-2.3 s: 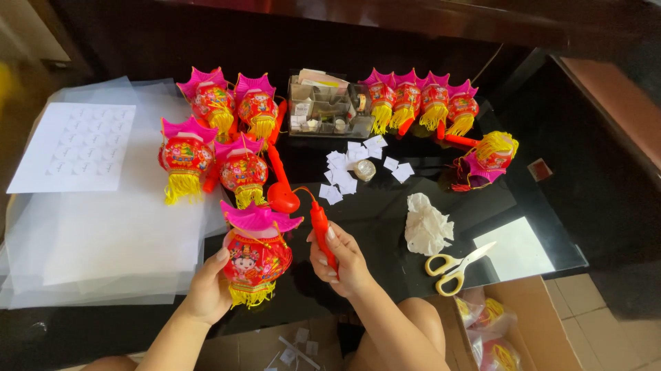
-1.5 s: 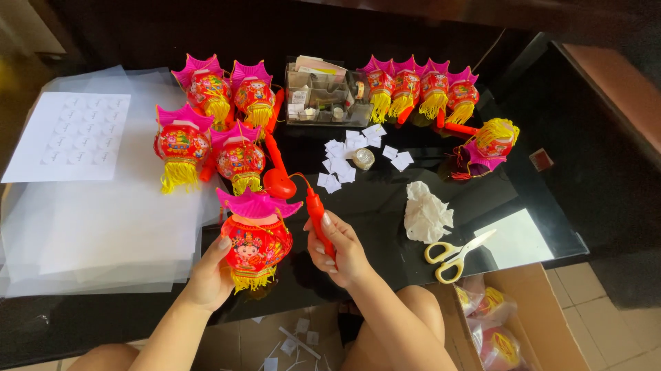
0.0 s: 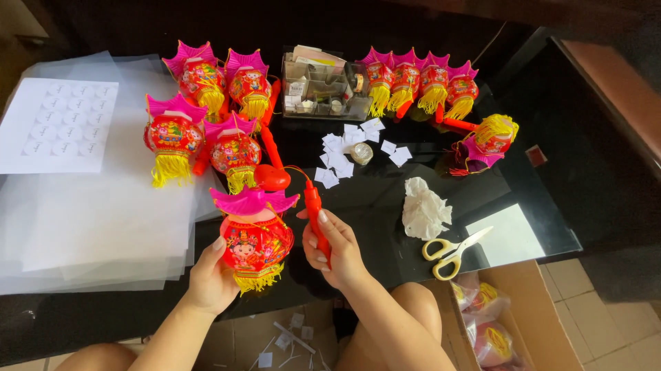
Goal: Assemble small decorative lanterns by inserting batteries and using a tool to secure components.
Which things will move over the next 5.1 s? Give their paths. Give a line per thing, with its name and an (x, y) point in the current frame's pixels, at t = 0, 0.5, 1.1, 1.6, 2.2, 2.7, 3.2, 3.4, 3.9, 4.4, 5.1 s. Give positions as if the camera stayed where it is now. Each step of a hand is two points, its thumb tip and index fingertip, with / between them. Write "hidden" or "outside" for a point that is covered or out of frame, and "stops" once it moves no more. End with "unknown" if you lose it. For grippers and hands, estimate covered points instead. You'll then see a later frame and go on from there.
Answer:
left hand: (224, 240)/(254, 223) (224, 241)/(256, 223) (229, 244)/(258, 225) (237, 240)/(258, 217) (231, 234)/(260, 212) (237, 239)/(261, 217) stops

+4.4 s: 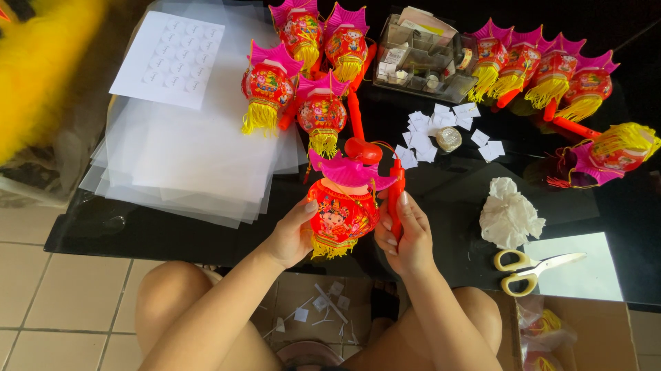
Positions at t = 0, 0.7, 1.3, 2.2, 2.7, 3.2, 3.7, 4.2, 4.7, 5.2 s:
red lantern with pink top and yellow fringe: (343, 208) (344, 209) (344, 210) (345, 207) (335, 245) (351, 211) (337, 199) (325, 193) stops
red plastic lantern handle: (396, 199) (395, 199) (395, 199) (398, 201) (426, 240) (405, 197) (394, 201) (369, 205) (345, 226) (347, 210)
left hand: (318, 203)/(342, 185) (320, 201)/(344, 184) (320, 203)/(344, 185) (324, 211)/(343, 177) (304, 275)/(343, 193) (329, 219)/(354, 191) (333, 189)/(327, 183) (324, 184)/(316, 164) (344, 195)/(352, 184) (336, 191)/(337, 179)
right hand: (403, 195)/(381, 198) (401, 195)/(380, 198) (403, 195)/(381, 199) (405, 199)/(384, 200) (436, 256)/(401, 254) (421, 200)/(395, 202) (398, 190)/(380, 187) (368, 207)/(358, 187) (352, 222)/(328, 216) (342, 225)/(346, 206)

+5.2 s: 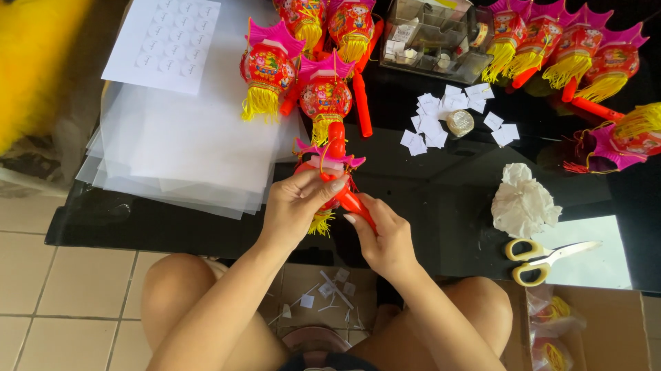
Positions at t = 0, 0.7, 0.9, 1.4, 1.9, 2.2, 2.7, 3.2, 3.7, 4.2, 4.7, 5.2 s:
red plastic lantern handle: (353, 202) (348, 196) (348, 196) (348, 196) (347, 194) (345, 194) (355, 196) (334, 217) (314, 241) (247, 268) (286, 250) (341, 231)
small blue and white battery: hidden hidden hidden hidden hidden hidden hidden (280, 198) (294, 205) (281, 198) (269, 201) (274, 213)
left hand: (342, 182)/(342, 169) (323, 167)/(325, 154) (325, 168)/(327, 155) (318, 165)/(321, 154) (317, 165)/(321, 154) (311, 163)/(315, 153) (307, 161)/(316, 155) (271, 155)/(292, 157) (288, 168)/(303, 171) (279, 164)/(292, 163) (266, 161)/(276, 158) (258, 152)/(262, 147)
right hand: (348, 217)/(352, 197) (379, 204)/(355, 212) (365, 210)/(360, 209) (363, 211)/(359, 209) (365, 210)/(357, 211) (370, 211)/(358, 209) (363, 211)/(373, 196) (334, 231)/(347, 210) (292, 250)/(310, 227) (229, 277)/(238, 250) (262, 261)/(272, 222) (362, 232)/(347, 218)

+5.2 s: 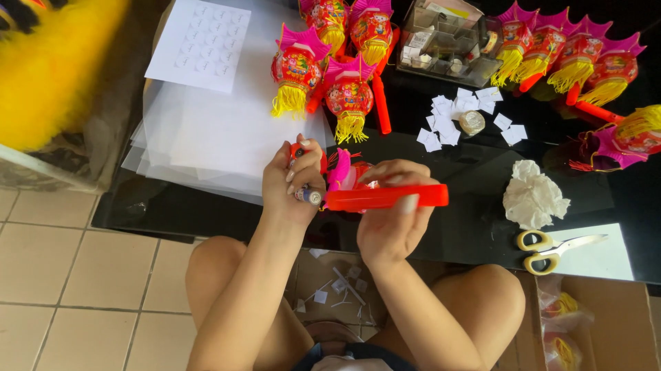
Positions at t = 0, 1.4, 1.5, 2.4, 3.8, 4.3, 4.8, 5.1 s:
red plastic lantern handle: (386, 198) (363, 193) (406, 173) (475, 153) (387, 190) (373, 192) (379, 191) (377, 188)
small blue and white battery: (310, 196) (337, 186) (382, 166) (462, 155) (428, 170) stops
left hand: (292, 143)/(299, 137) (307, 146)/(322, 144) (305, 142)/(319, 140) (320, 145)/(328, 151) (350, 155)/(345, 160) (347, 153)/(343, 161) (348, 162)/(345, 160) (348, 162)/(345, 159)
right hand: (406, 198)/(391, 188) (346, 203)/(353, 208) (385, 185)/(390, 194) (458, 156)/(481, 155) (391, 201)/(401, 191) (380, 210)/(389, 194) (384, 208)/(393, 192) (386, 203)/(392, 189)

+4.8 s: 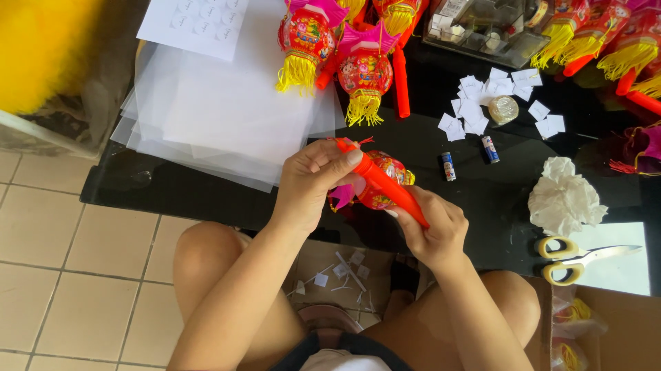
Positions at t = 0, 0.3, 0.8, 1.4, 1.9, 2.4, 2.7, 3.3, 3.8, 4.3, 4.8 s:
red lantern with pink top and yellow fringe: (378, 181) (378, 181) (378, 181) (378, 181) (378, 181) (378, 181) (378, 181) (378, 181) (287, 214) outside outside
red plastic lantern handle: (390, 189) (389, 186) (399, 187) (398, 191) (396, 188) (401, 197) (387, 189) (392, 195) (445, 115) outside outside
left hand: (358, 153)/(354, 150) (358, 154)/(355, 148) (359, 155)/(357, 145) (367, 161)/(363, 146) (369, 161)/(366, 141) (372, 166)/(368, 144) (373, 169)/(372, 146) (370, 172)/(369, 152) (270, 283)/(261, 132) outside outside
right hand: (395, 208)/(407, 190) (397, 203)/(407, 188) (404, 210)/(420, 184) (402, 207)/(413, 195) (429, 199)/(405, 210) (407, 210)/(411, 183) (410, 209)/(394, 212) (396, 217)/(398, 201) (476, 182)/(439, 153) outside outside

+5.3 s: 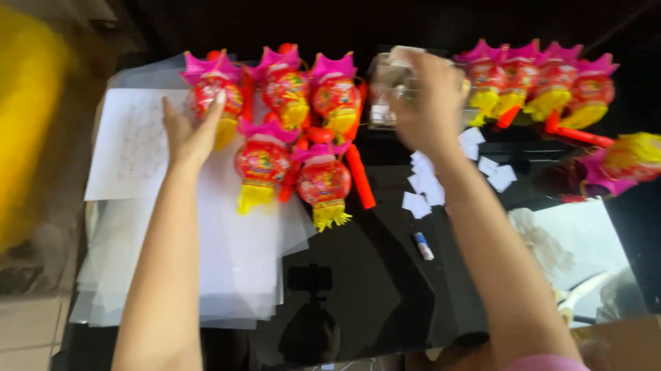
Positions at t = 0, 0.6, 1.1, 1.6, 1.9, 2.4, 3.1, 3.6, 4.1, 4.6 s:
red lantern with pink top and yellow fringe: (623, 165) (623, 165) outside outside (493, 235) (396, 281) (383, 273) (384, 280) (389, 293) (395, 316)
crumpled white tissue: (539, 242) (539, 242) (539, 242) (539, 242) (539, 242) (539, 242) (495, 231) (517, 231) (448, 308) (457, 346)
left hand: (221, 99)/(162, 101) (123, 295)/(156, 246) (141, 107)/(126, 96) (443, 340)/(403, 240) (429, 323)/(435, 296) (384, 290)/(377, 261) (369, 277)/(365, 254) (374, 283)/(366, 257) (377, 314)/(369, 262) (372, 332)/(385, 284)
right hand: (384, 92)/(402, 60) (614, 182)/outside outside outside (563, 258)/(512, 224) outside/(421, 322) (511, 222)/(508, 213) (522, 227)/(517, 216) (450, 291)/(430, 273) (460, 330)/(448, 311)

